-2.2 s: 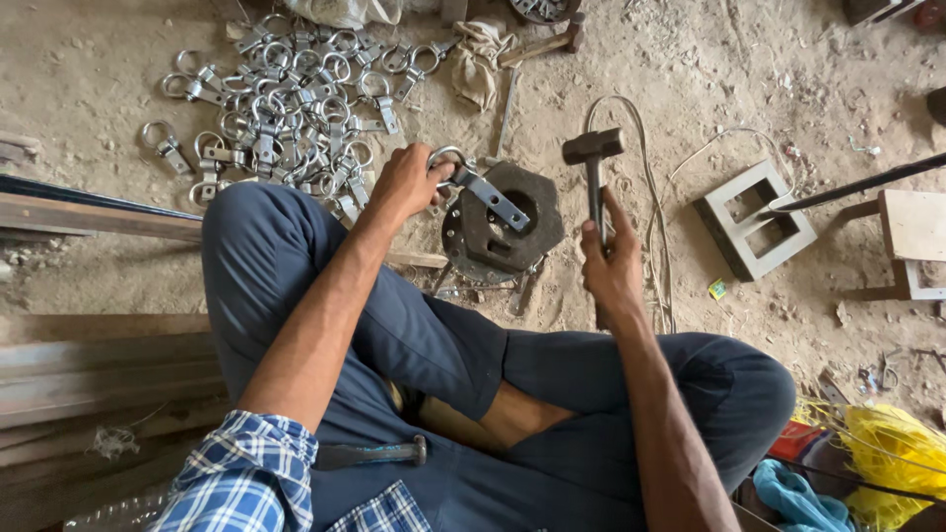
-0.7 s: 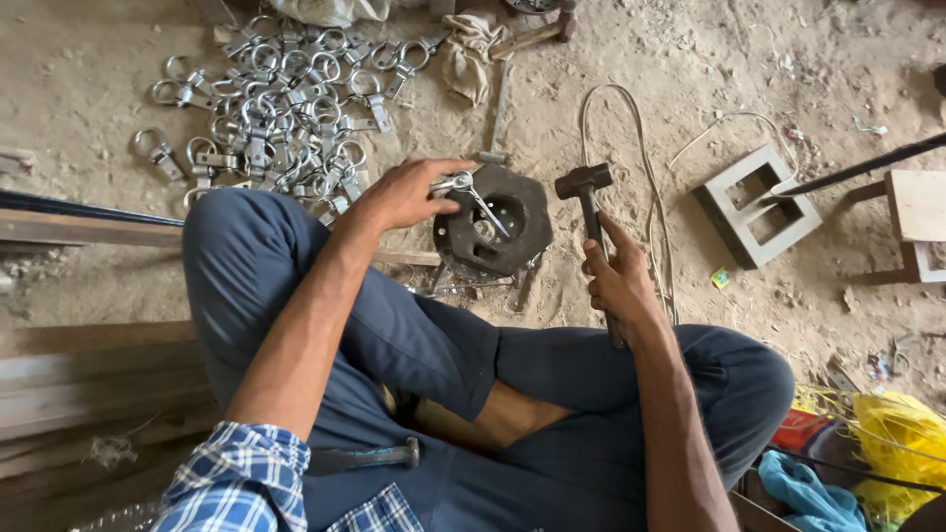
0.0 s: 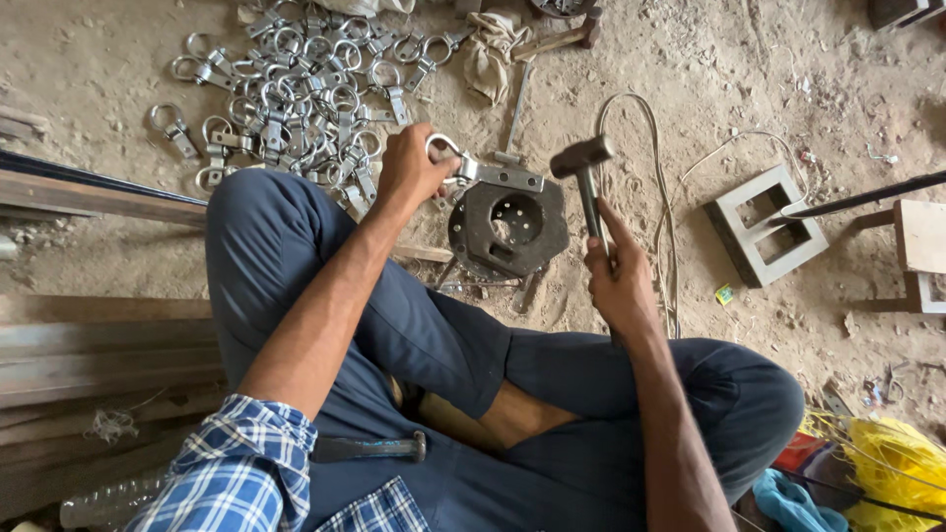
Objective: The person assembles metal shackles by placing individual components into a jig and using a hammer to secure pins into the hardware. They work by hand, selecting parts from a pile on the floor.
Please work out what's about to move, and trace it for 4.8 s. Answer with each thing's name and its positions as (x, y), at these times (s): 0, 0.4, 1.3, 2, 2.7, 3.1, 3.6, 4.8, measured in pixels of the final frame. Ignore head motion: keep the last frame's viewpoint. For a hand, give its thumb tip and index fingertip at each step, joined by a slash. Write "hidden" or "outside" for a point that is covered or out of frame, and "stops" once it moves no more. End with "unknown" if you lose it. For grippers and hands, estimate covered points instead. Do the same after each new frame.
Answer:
dark-handled steel hammer: (588, 199) (540, 194) (528, 191) (520, 194) (524, 203) (525, 198) (580, 154) (553, 182)
left hand: (456, 158)/(445, 148) (466, 141)/(461, 138) (460, 136)/(456, 153) (451, 126)/(455, 150) (453, 129)/(458, 153) (460, 128)/(461, 159) (457, 131)/(457, 161) (457, 123)/(465, 136)
right hand: (593, 241)/(605, 202) (558, 241)/(554, 200) (542, 241)/(534, 192) (539, 247)/(530, 197) (545, 247)/(541, 204) (546, 234)/(539, 187) (573, 225)/(582, 176) (565, 226)/(570, 181)

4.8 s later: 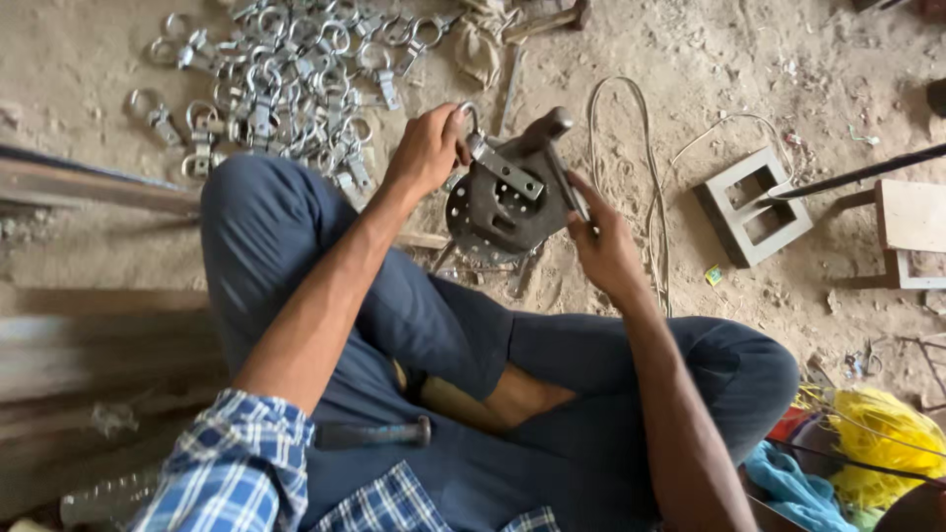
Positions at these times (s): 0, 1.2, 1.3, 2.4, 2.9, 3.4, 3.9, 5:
dark-handled steel hammer: (559, 170) (596, 212) (587, 218) (575, 226) (576, 226) (590, 204) (579, 208) (526, 191)
steel shackle with flat two-hole strap: (485, 154) (465, 167) (465, 169) (514, 137) (511, 128) (501, 176) (496, 213) (471, 158)
left hand: (459, 112)/(466, 126) (460, 141)/(462, 145) (459, 140)/(444, 164) (491, 144)/(454, 160) (491, 132)/(454, 149) (491, 183)/(497, 174) (476, 214)/(440, 205) (435, 124)/(444, 100)
right hand: (571, 215)/(575, 168) (597, 261)/(603, 242) (579, 260)/(591, 224) (581, 259)/(586, 229) (579, 257)/(587, 230) (587, 243)/(604, 201) (578, 248)/(593, 208) (548, 243)/(542, 199)

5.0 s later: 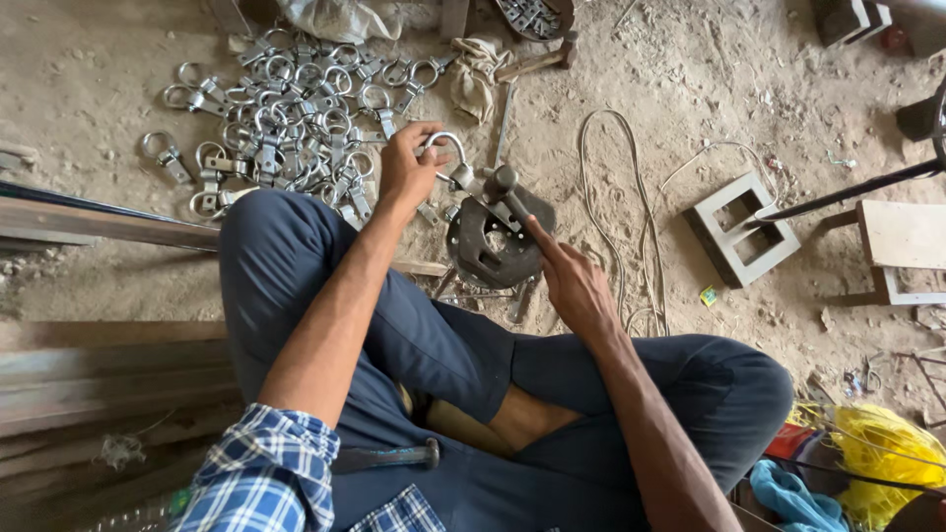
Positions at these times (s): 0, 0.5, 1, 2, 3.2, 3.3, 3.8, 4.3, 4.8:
dark-handled steel hammer: (520, 210) (518, 219) (511, 226) (610, 204) (633, 217) (648, 192) (645, 172) (575, 237) (595, 220)
steel shackle with flat two-hole strap: (467, 180) (468, 180) (467, 178) (446, 189) (446, 194) (447, 196) (448, 194) (444, 191) (481, 231)
left hand: (433, 149)/(440, 127) (445, 148)/(448, 131) (440, 148)/(443, 124) (411, 168)/(420, 147) (418, 171)/(426, 153) (418, 172)/(427, 153) (415, 171)/(420, 154) (424, 174)/(423, 153) (451, 216)/(454, 187)
right hand: (543, 258)/(535, 216) (547, 262)/(536, 218) (535, 277)/(523, 235) (605, 236)/(619, 204) (629, 250)/(634, 217) (646, 231)/(655, 192) (648, 212)/(642, 169) (584, 266)/(592, 228) (580, 235)/(586, 244)

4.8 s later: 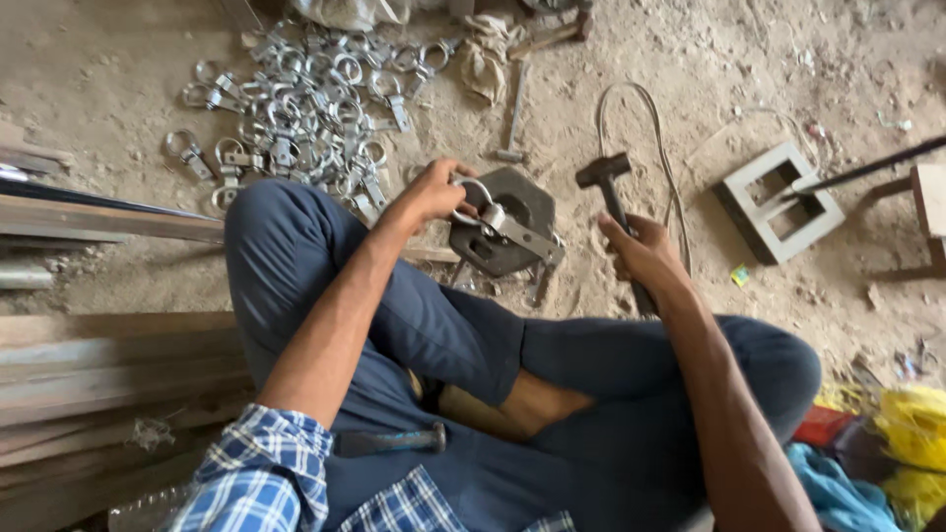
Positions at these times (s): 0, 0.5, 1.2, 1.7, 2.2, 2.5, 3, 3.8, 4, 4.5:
dark-handled steel hammer: (615, 205) (588, 228) (586, 239) (569, 260) (568, 261) (566, 263) (571, 255) (573, 258) (574, 266) (560, 269)
left hand: (468, 205)/(471, 177) (467, 196)/(470, 201) (460, 207)/(476, 188) (469, 192)/(471, 202) (487, 196)/(487, 162) (480, 197)/(485, 174) (471, 206)/(474, 180) (461, 221)/(467, 200) (462, 219)/(470, 194) (463, 214)/(473, 192)
right hand: (599, 222)/(606, 231) (552, 247)/(574, 252) (550, 254)/(567, 265) (526, 264)/(553, 274) (530, 267)/(550, 268) (531, 268)/(554, 266) (538, 262)/(571, 249) (541, 268)/(576, 276) (536, 264)/(559, 259) (532, 262)/(547, 297)

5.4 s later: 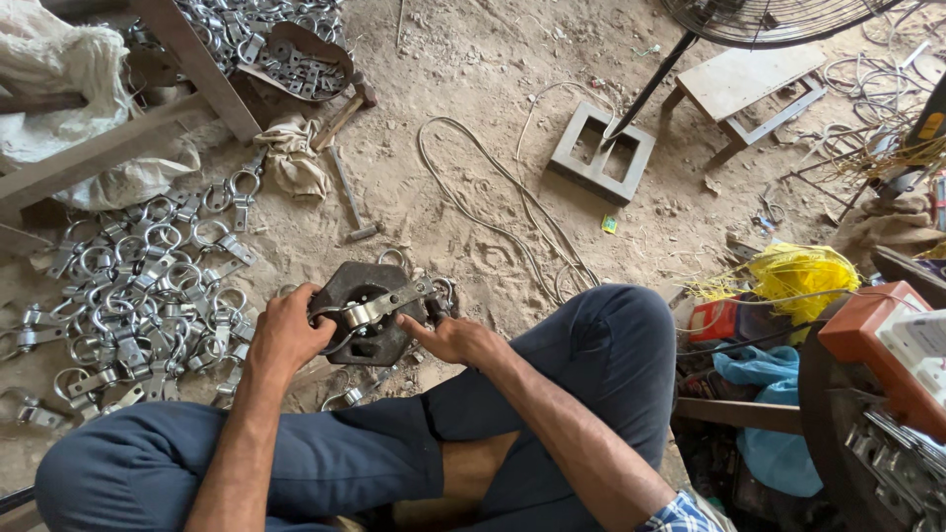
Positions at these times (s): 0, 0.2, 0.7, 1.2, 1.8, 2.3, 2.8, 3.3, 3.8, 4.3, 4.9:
dark-handled steel hammer: (435, 310) (434, 311) (436, 311) (435, 309) (459, 286) (852, 501) outside outside outside outside hidden
small flat grey metal plate: hidden hidden hidden hidden hidden hidden (634, 457) (634, 457) (659, 453) (689, 449) (409, 305)
small yellow rectangular tool: hidden hidden hidden hidden hidden hidden (638, 477) (638, 477) hidden hidden (429, 324)
left hand: (322, 318)/(318, 294) (324, 318)/(318, 294) (322, 318)/(317, 293) (323, 317)/(317, 295) (325, 314)/(315, 275) (316, 303)/(302, 279) (283, 286)/(271, 257) (288, 285)/(279, 260) (306, 295)/(296, 274) (320, 308)/(312, 281) (364, 306)/(359, 259)
right hand: (404, 320)/(443, 344) (402, 320)/(444, 346) (402, 320)/(443, 348) (403, 320)/(442, 344) (416, 323)/(439, 269) (683, 519)/(682, 450) outside outside/(651, 495) (609, 474)/(615, 437) (693, 467)/(706, 455) (422, 302)/(418, 287)

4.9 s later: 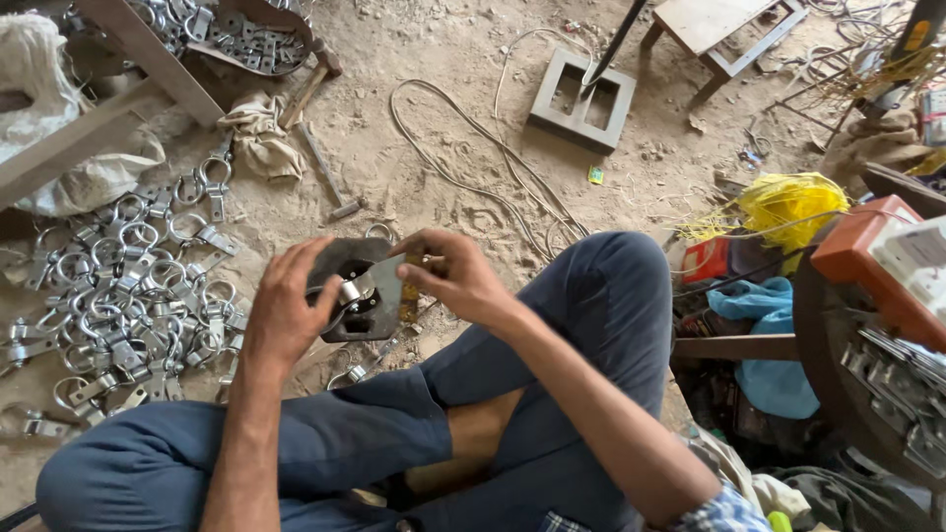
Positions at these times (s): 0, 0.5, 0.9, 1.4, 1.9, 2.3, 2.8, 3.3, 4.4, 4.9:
steel shackle with flat two-hole strap: (352, 291) (357, 299) (362, 300) (362, 302) (377, 287) (388, 276) (401, 262) (405, 260) (395, 265) (397, 266)
small yellow rectangular tool: (409, 293) (414, 279) (411, 279) (411, 279) (410, 282) (407, 286) (413, 276) (428, 264) (457, 245) hidden
left hand: (343, 284)/(331, 236) (380, 314)/(378, 251) (381, 311)/(381, 248) (384, 312)/(383, 247) (379, 305)/(380, 253) (379, 307)/(381, 252) (381, 306)/(372, 255) (388, 309)/(373, 258) (394, 309)/(363, 262) (400, 298)/(375, 262)
right hand: (400, 272)/(394, 258) (402, 268)/(410, 238) (399, 269)/(404, 238) (398, 270)/(401, 238) (398, 272)/(401, 242) (395, 277)/(398, 240) (416, 279)/(401, 239) (411, 262)/(421, 225) (441, 242)/(450, 217) (448, 243)/(447, 213)

